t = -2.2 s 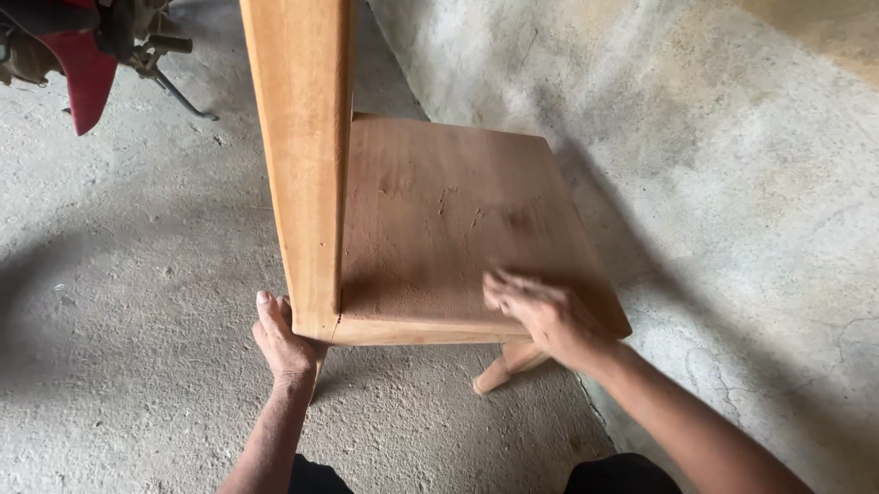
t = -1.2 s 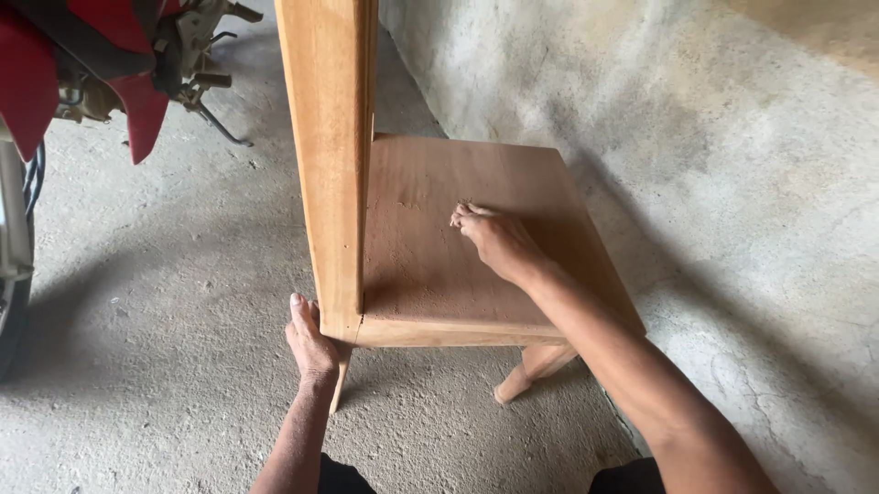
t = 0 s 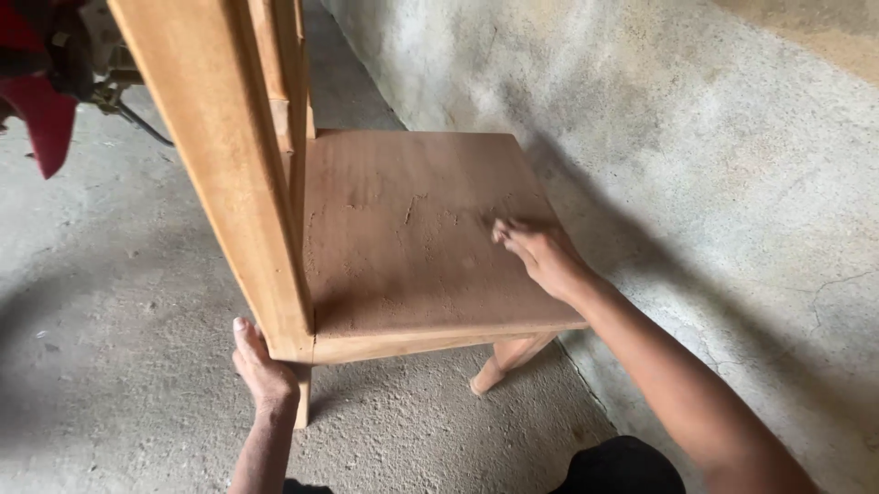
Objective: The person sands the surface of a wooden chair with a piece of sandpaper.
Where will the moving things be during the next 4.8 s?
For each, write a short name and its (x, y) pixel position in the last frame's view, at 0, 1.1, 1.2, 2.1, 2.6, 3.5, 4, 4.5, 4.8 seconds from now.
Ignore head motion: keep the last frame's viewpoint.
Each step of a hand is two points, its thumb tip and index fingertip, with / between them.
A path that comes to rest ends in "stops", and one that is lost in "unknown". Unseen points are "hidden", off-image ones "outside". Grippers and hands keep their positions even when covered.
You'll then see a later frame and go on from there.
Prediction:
small folded piece of sandpaper: (503, 231) (528, 289) (525, 282) (496, 223) (514, 274) (509, 205) (550, 206) (558, 252) (526, 184)
right hand: (505, 244)/(494, 233) (539, 310)/(524, 300) (535, 298)/(525, 293) (498, 238)/(487, 225) (517, 282)/(514, 293) (515, 220)/(506, 221) (560, 221)/(545, 221) (571, 260)/(556, 255) (529, 199)/(519, 190)

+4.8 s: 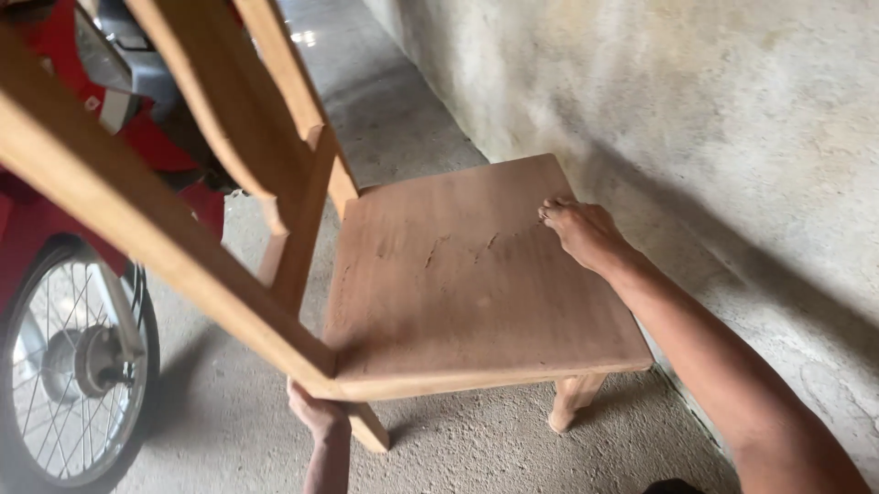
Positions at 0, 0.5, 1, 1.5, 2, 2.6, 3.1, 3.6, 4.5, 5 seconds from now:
small folded piece of sandpaper: (549, 213) (558, 241) (562, 286) (534, 219) (521, 212) (530, 235) (537, 279) (512, 215) (525, 247) (509, 219)
left hand: (290, 383)/(303, 366) (296, 383)/(327, 382) (291, 381)/(319, 380) (289, 379)/(317, 385) (291, 379)/(320, 380) (294, 377)/(323, 381) (290, 378)/(322, 384) (288, 374)/(321, 381) (293, 375)/(320, 383) (285, 376)/(311, 385)
right hand: (553, 227)/(544, 219) (566, 254)/(553, 241) (570, 296)/(553, 280) (538, 233)/(531, 224) (524, 221)/(520, 212) (535, 246)/(528, 236) (543, 291)/(532, 274) (515, 226)/(511, 216) (533, 262)/(522, 251) (509, 231)/(503, 219)

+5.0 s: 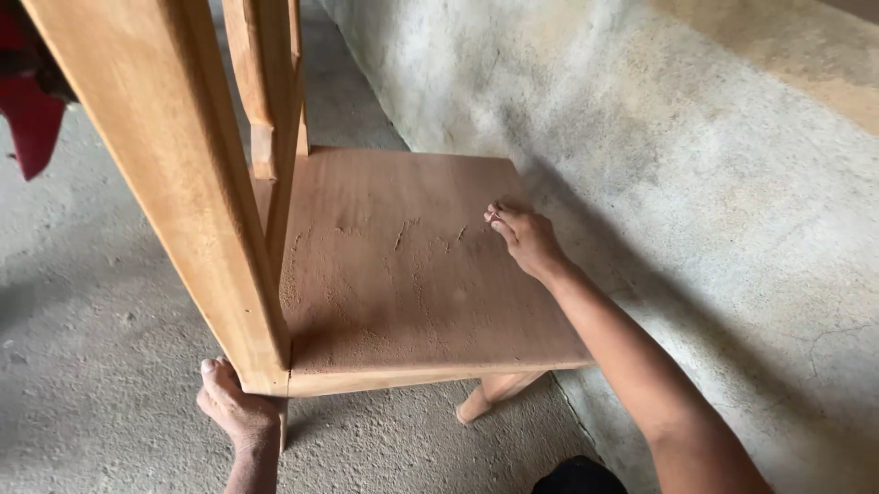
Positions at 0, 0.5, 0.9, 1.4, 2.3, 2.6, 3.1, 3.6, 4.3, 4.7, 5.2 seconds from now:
small folded piece of sandpaper: (494, 214) (509, 261) (498, 254) (483, 214) (483, 252) (479, 269) (472, 291) (459, 201) (461, 212) (482, 303) (469, 295)
left hand: (204, 365)/(237, 377) (207, 366)/(247, 360) (203, 362)/(249, 365) (208, 363)/(247, 367) (209, 363)/(244, 375) (209, 366)/(244, 371) (205, 369)/(244, 377) (243, 384)/(208, 374) (206, 367)/(247, 363) (210, 368)/(249, 372) (243, 380)/(227, 369)
right hand: (494, 226)/(487, 213) (513, 275)/(502, 263) (501, 268)/(490, 258) (484, 226)/(475, 217) (487, 267)/(475, 259) (481, 285)/(470, 271) (482, 311)/(465, 299) (463, 216)/(456, 211) (461, 224)/(458, 215) (491, 314)/(476, 300) (475, 317)/(462, 312)

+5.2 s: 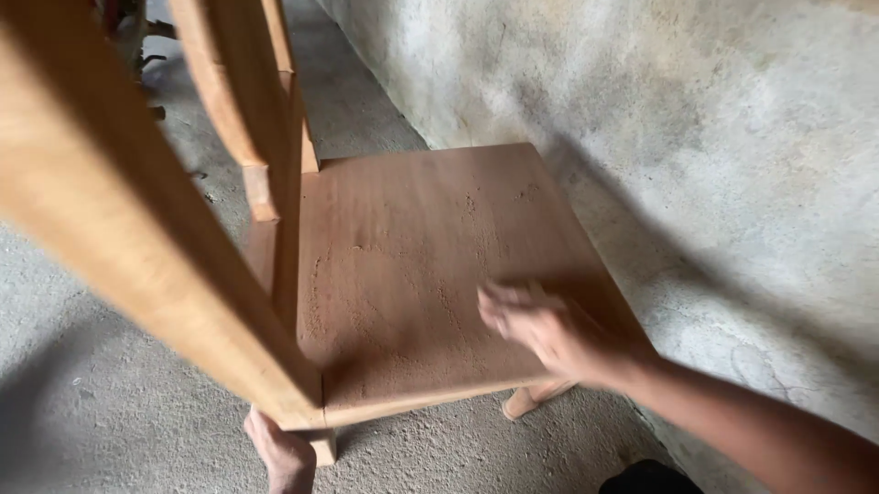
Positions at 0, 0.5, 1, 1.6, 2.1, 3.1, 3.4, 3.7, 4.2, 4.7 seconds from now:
small folded piece of sandpaper: (494, 302) (487, 181) (511, 255) (517, 266) (516, 290) hidden hidden hidden (332, 240) (348, 272)
left hand: (278, 408)/(263, 396) (280, 413)/(257, 408) (291, 411)/(253, 412) (279, 409)/(249, 396) (246, 400)/(281, 385) (242, 396)/(281, 398) (241, 385)/(283, 389) (240, 390)/(283, 388) (243, 394)/(284, 394) (247, 394)/(285, 393)
right hand: (504, 325)/(489, 321) (488, 193)/(489, 201) (531, 267)/(509, 259) (525, 270)/(514, 271) (538, 304)/(509, 288) (305, 232)/(291, 234) (307, 180)/(294, 189) (294, 198)/(285, 199) (335, 265)/(346, 277) (328, 278)/(328, 292)

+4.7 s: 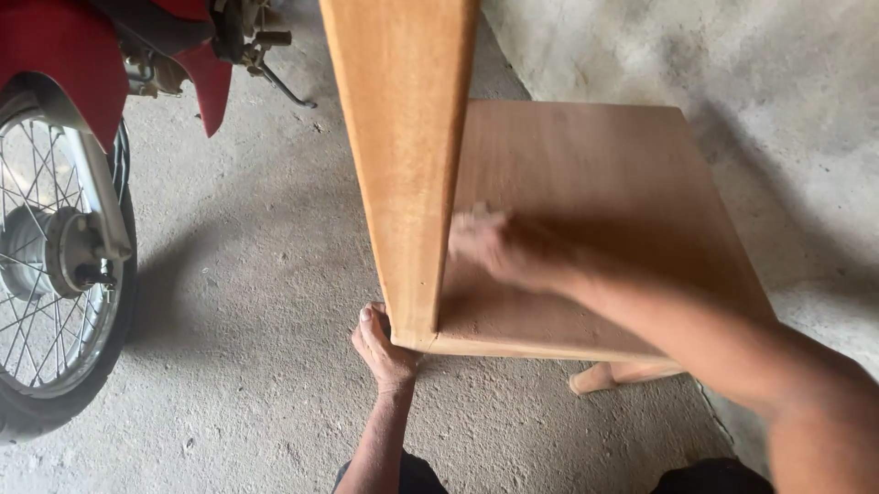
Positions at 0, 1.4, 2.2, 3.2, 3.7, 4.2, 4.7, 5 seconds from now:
small folded piece of sandpaper: (477, 217) hidden hidden (483, 281) (673, 274) (741, 273) (585, 179) (626, 310)
left hand: (366, 313)/(395, 320) (361, 302)/(390, 313) (362, 312)/(391, 323) (366, 318)/(383, 303) (352, 317)/(353, 303) (348, 323)/(356, 307) (379, 312)/(387, 284) (410, 314)/(402, 299)
right hand: (458, 220)/(454, 234) (431, 213)/(420, 198) (454, 279)/(427, 267) (487, 316)/(472, 310) (666, 296)/(660, 300) (708, 353)/(714, 299) (583, 202)/(575, 213) (591, 312)/(581, 297)

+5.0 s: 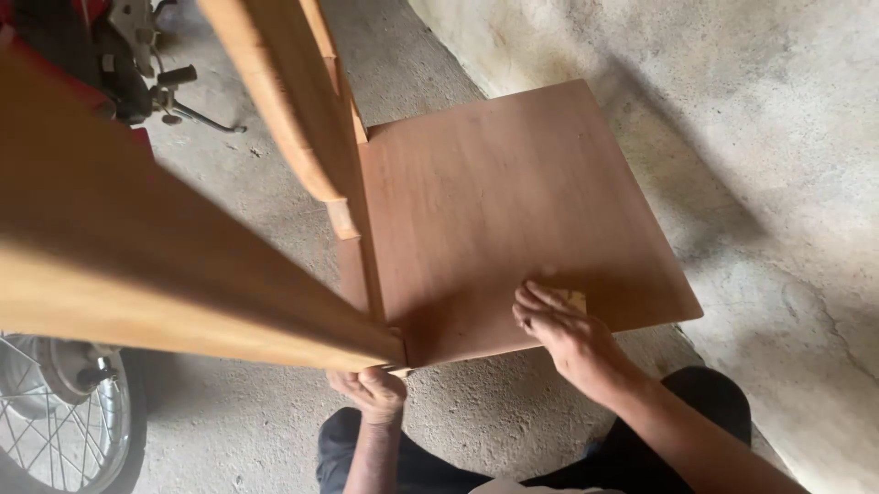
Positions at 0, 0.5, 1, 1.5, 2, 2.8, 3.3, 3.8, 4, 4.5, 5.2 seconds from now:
small folded piece of sandpaper: (556, 301) (501, 275) (471, 218) (474, 214) (482, 204) (516, 284) (499, 293) (462, 247) (448, 202) (438, 174) (441, 208)
left hand: (374, 369)/(367, 347) (366, 360)/(364, 340) (358, 369)/(356, 319) (358, 364)/(371, 330) (365, 365)/(374, 336) (363, 368)/(373, 341) (363, 362)/(362, 328) (362, 365)/(364, 333) stops
right hand: (528, 308)/(519, 297) (485, 285)/(471, 274) (464, 228)/(462, 230) (470, 223)/(467, 236) (471, 214)/(470, 211) (492, 277)/(485, 285) (484, 290)/(470, 277) (466, 244)/(456, 255) (445, 213)/(445, 213) (441, 185)/(439, 194) (440, 209)/(436, 218)

